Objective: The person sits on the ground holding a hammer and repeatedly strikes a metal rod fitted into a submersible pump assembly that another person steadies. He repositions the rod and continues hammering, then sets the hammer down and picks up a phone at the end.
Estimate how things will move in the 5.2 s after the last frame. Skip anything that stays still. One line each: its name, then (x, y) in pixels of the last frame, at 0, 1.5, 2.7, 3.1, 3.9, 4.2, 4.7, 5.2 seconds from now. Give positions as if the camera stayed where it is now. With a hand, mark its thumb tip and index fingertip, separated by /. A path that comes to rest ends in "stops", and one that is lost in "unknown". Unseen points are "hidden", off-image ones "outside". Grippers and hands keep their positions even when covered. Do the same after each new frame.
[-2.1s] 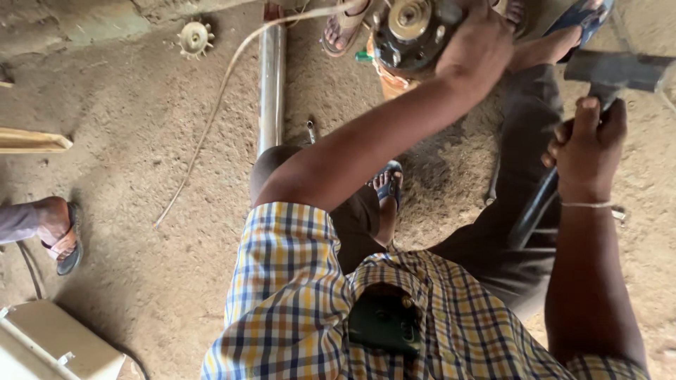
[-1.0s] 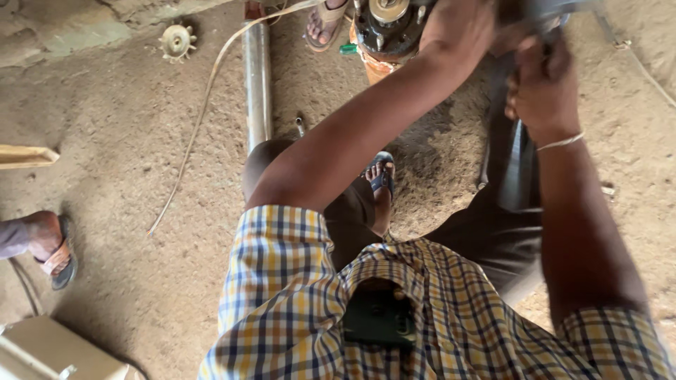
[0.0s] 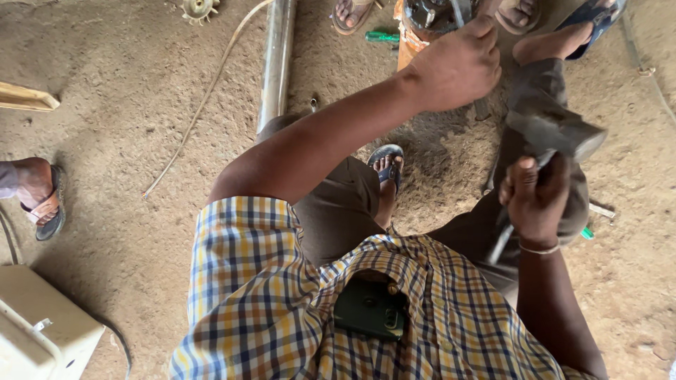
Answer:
short-handled sledge hammer: (544, 153) (538, 165) (553, 179) (553, 169) (629, 111) outside (336, 36) (309, 21)
dark metal rod (chisel): (471, 58) (472, 67) (379, 38) (385, 10) (403, 6) (410, 6) (401, 20) (392, 35)
left hand: (471, 73)/(464, 64) (468, 65)/(474, 53) (394, 30)/(392, 26) (369, 16)/(375, 17) (393, 3)/(414, 1) outside outside (417, 12)/(440, 1)
right hand: (524, 156)/(529, 146) (507, 175)/(510, 174) (522, 179)/(524, 190) (520, 172)/(523, 187) (614, 34)/(620, 63) (441, 18)/outside (330, 42)/(338, 12) (295, 49)/(320, 17)

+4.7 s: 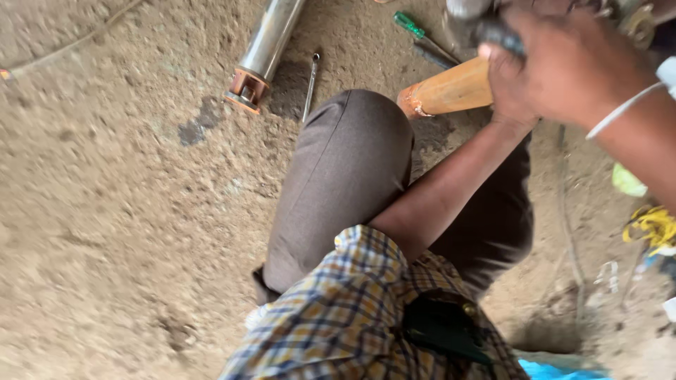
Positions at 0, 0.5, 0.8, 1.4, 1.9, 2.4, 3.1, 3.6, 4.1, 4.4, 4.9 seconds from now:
short-handled sledge hammer: (502, 37) (527, 15) (666, 243) (546, 230) (564, 223) (574, 207) (561, 233) (532, 217) (551, 222) (629, 257) (587, 227)
dark metal rod (chisel): (489, 37) (476, 46) (490, 15) (564, 120) (544, 96) (548, 93) (525, 103) (516, 108) (545, 108) (537, 106) (562, 134)
left hand: (549, 35)/(555, 43) (516, 41)/(536, 42) (508, 11)/(507, 22) (567, 141)/(592, 137) (535, 111)/(544, 105) (533, 100)/(556, 95) (518, 118)/(525, 106) (503, 128)/(508, 116) (546, 114)/(558, 101) (533, 111)/(551, 97) (565, 139)/(596, 135)
right hand: (494, 40)/(521, 13) (493, 35)/(531, 15) outside/(674, 190) (540, 233)/(529, 239) (556, 228)/(541, 233) (567, 206)/(539, 202) (545, 238)/(528, 240) (513, 208)/(505, 209) (541, 216)/(531, 218) (619, 255)/(597, 247) (574, 227)/(565, 222)

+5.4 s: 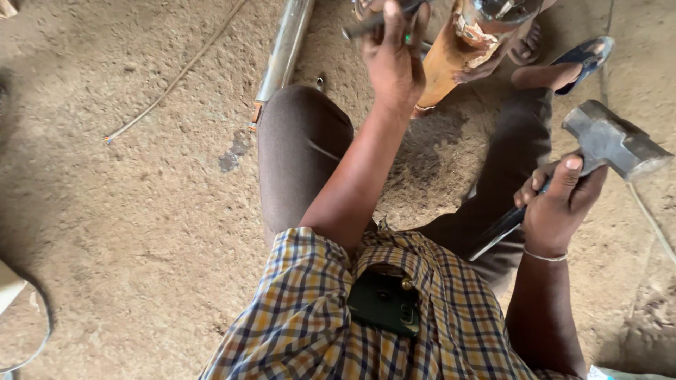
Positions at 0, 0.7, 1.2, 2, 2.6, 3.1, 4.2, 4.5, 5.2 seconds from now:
short-handled sledge hammer: (597, 156) (577, 144) (508, 92) (378, 31) (559, 140) (571, 184) (531, 166) (472, 153) hidden
dark metal rod (chisel): (391, 15) (440, 16) (453, 15) outside (444, 32) (525, 68) hidden hidden (381, 104)
left hand: (394, 14)/(395, 10) (428, 16)/(432, 19) (446, 16)/(466, 27) (395, 45)/(460, 5) (459, 29)/(472, 22) (515, 28)/(543, 18) (530, 116)/(548, 99) unknown
right hand: (577, 158)/(568, 167) (564, 150)/(562, 162) (499, 99)/(516, 94) (383, 59)/(396, 16) (544, 151)/(542, 168) (552, 186)/(543, 199) (504, 172)/(506, 174) (452, 166)/(461, 154) (481, 183)/(488, 178)

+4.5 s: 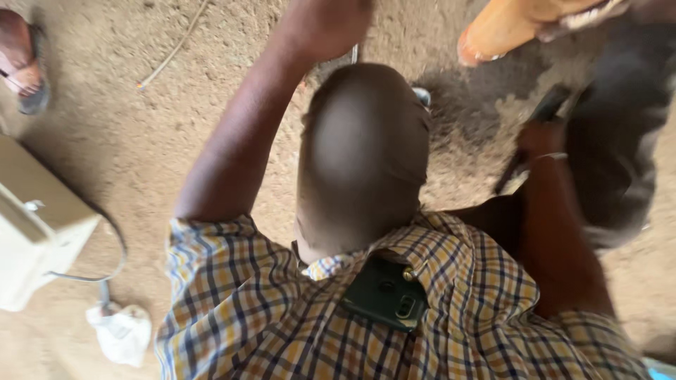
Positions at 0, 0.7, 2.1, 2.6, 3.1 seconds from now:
short-handled sledge hammer: (543, 116) hidden (484, 157) stops
dark green smartphone: (384, 294) (384, 294) (384, 294) (358, 281) (359, 293)
right hand: (514, 128)/(529, 112) (547, 156)/(558, 149) outside (402, 332)/(368, 294) (409, 329)/(397, 284)

